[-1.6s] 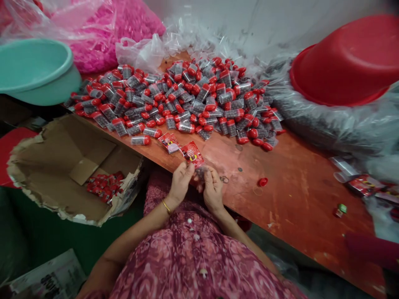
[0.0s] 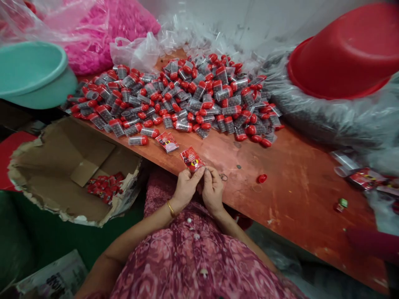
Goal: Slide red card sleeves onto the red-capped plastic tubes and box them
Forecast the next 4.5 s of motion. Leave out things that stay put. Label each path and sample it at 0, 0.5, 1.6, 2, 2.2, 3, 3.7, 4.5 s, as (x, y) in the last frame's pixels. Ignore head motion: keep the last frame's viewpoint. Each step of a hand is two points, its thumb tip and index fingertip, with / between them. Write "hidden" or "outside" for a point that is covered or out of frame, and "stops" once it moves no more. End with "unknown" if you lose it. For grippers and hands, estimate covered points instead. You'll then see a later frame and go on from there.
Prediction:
red printed sleeve: (192, 159) (189, 159) (188, 164) (148, 162) (81, 182) hidden hidden hidden
red-capped plastic tube: (198, 168) (196, 167) (192, 169) (154, 166) (87, 185) hidden hidden hidden
red printed sleeve: hidden hidden hidden hidden hidden hidden (173, 139) (184, 152)
red-capped plastic tube: hidden hidden hidden hidden (236, 132) (222, 151) stops
left hand: (205, 168)/(206, 175) (203, 168)/(201, 180) (202, 167)/(206, 173) (160, 162)/(164, 165) (104, 179)/(99, 177) (173, 150)/(177, 148) (173, 149)/(171, 137) (190, 151)/(189, 152)
right hand: (206, 172)/(201, 170) (205, 168)/(200, 170) (196, 175)/(198, 180) (185, 162)/(191, 168) (231, 136)/(236, 131) (198, 159)/(198, 158) (180, 139)/(179, 143) (191, 150)/(190, 159)

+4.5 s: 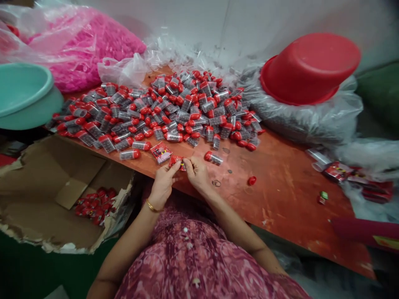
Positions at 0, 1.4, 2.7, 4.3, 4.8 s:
red printed sleeve: (177, 163) (187, 170) (172, 166) (158, 167) hidden
red-capped plastic tube: (213, 158) (203, 179) (186, 175) (164, 172) hidden
red-capped plastic tube: (216, 142) (216, 142) (216, 142) (216, 142) (211, 153)
left hand: (183, 161)/(182, 163) (189, 166)/(187, 171) (187, 167)/(189, 168) (166, 167)/(168, 166) (116, 180)/(115, 174)
right hand: (184, 160)/(184, 169) (206, 175)/(205, 184) (190, 179)/(188, 177) (174, 169)/(180, 178) (212, 156)/(210, 150)

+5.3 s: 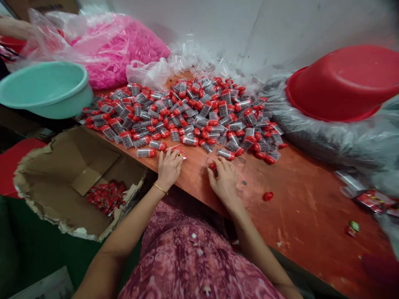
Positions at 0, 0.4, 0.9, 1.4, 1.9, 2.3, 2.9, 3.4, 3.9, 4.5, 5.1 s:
red printed sleeve: hidden (178, 157) (183, 153) (192, 159) (195, 167) (193, 168) (197, 173) (196, 173) (197, 175) (196, 169) (198, 165)
red-capped plastic tube: (214, 168) (220, 171) (220, 171) (220, 171) (217, 171) (221, 175) (214, 190) (217, 188) (213, 189) (209, 183) (206, 177)
left hand: (182, 161)/(184, 159) (179, 161)/(180, 155) (181, 160)/(181, 153) (194, 159)/(192, 166) (198, 162)/(195, 165) (195, 161)/(191, 168) (203, 164)/(199, 172) (202, 164)/(199, 173) (203, 169)/(199, 175) (207, 174)/(202, 176) (207, 175)/(204, 175)
right hand: (210, 168)/(211, 161) (180, 155)/(184, 159) (191, 150)/(187, 149) (195, 161)/(200, 171) (208, 171)/(211, 168) (218, 179)/(219, 170) (214, 197)/(210, 182) (221, 193)/(209, 184) (211, 197)/(208, 183) (207, 189)/(207, 175) (210, 180)/(207, 183)

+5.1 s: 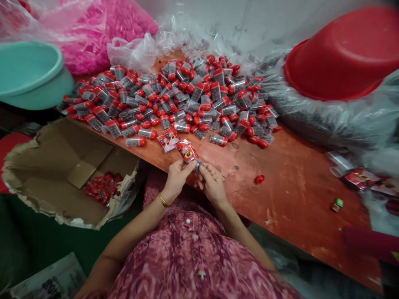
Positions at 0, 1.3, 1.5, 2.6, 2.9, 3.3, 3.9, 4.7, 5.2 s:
red printed sleeve: hidden hidden hidden (180, 141) (187, 137) (195, 136) (188, 145) (187, 151) (189, 154)
red-capped plastic tube: (218, 140) (212, 151) (213, 152) (215, 153) (215, 153) (215, 153) (215, 153) (208, 170) (204, 166)
stack of red printed sleeves: (168, 140) (168, 140) (168, 140) (172, 141) (174, 143) (176, 129) (172, 135) stops
left hand: (196, 161)/(195, 162) (132, 158)/(129, 152) (162, 146)/(160, 137) (175, 145)/(175, 144) (182, 140)/(179, 146) (182, 127)/(173, 115) (192, 142)/(184, 148) (190, 148)/(187, 154) (195, 156)/(191, 157)
right hand: (200, 166)/(197, 170) (205, 157)/(207, 151) (204, 159)/(207, 151) (183, 143)/(181, 148) (189, 138)/(188, 148) (199, 134)/(201, 147) (201, 148)/(200, 154) (210, 173)/(209, 178) (206, 168)/(205, 172)

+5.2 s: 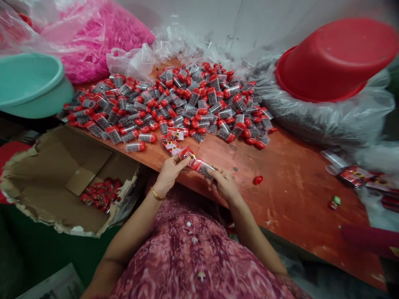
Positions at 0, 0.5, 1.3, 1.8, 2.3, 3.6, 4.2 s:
red printed sleeve: (188, 157) (187, 152) (185, 153) (177, 155) (97, 188) hidden hidden
red-capped plastic tube: (203, 168) (195, 164) (193, 164) (183, 162) (99, 192) hidden hidden
red-capped plastic tube: (226, 135) (226, 135) (226, 135) (226, 135) (216, 142) (214, 155) (215, 158)
left hand: (194, 159)/(190, 160) (192, 158)/(192, 158) (193, 158)/(193, 163) (188, 160)/(190, 161) (110, 183)/(105, 182) (191, 151)/(190, 151) (185, 148)/(183, 155)
right hand: (205, 170)/(204, 175) (196, 168)/(192, 170) (192, 166)/(191, 171) (183, 168)/(189, 171) (216, 144)/(218, 141) (191, 151)/(189, 160) (212, 157)/(213, 154)

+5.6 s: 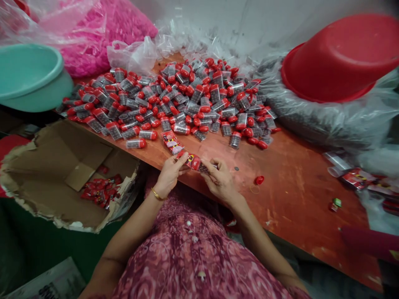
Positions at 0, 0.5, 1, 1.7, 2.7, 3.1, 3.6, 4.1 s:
red printed sleeve: (189, 159) (178, 153) (179, 153) (187, 149) (169, 156) (91, 185) hidden hidden
red-capped plastic tube: (201, 166) (193, 165) (193, 164) (194, 163) (175, 162) hidden hidden hidden
red-capped plastic tube: (235, 140) (235, 140) (235, 140) (235, 140) (235, 140) (231, 140) (207, 155) (211, 155)
left hand: (191, 154)/(189, 158) (190, 155)/(189, 153) (190, 159)/(194, 162) (190, 159)/(197, 165) (178, 157)/(181, 160) (104, 173)/(98, 170) (175, 146)/(177, 142) (180, 144)/(179, 137)
right hand: (204, 172)/(198, 160) (195, 170)/(193, 167) (193, 169)/(192, 168) (194, 168)/(192, 166) (176, 170)/(181, 174) (229, 144)/(231, 137) (205, 161)/(204, 153) (181, 136)/(184, 143)

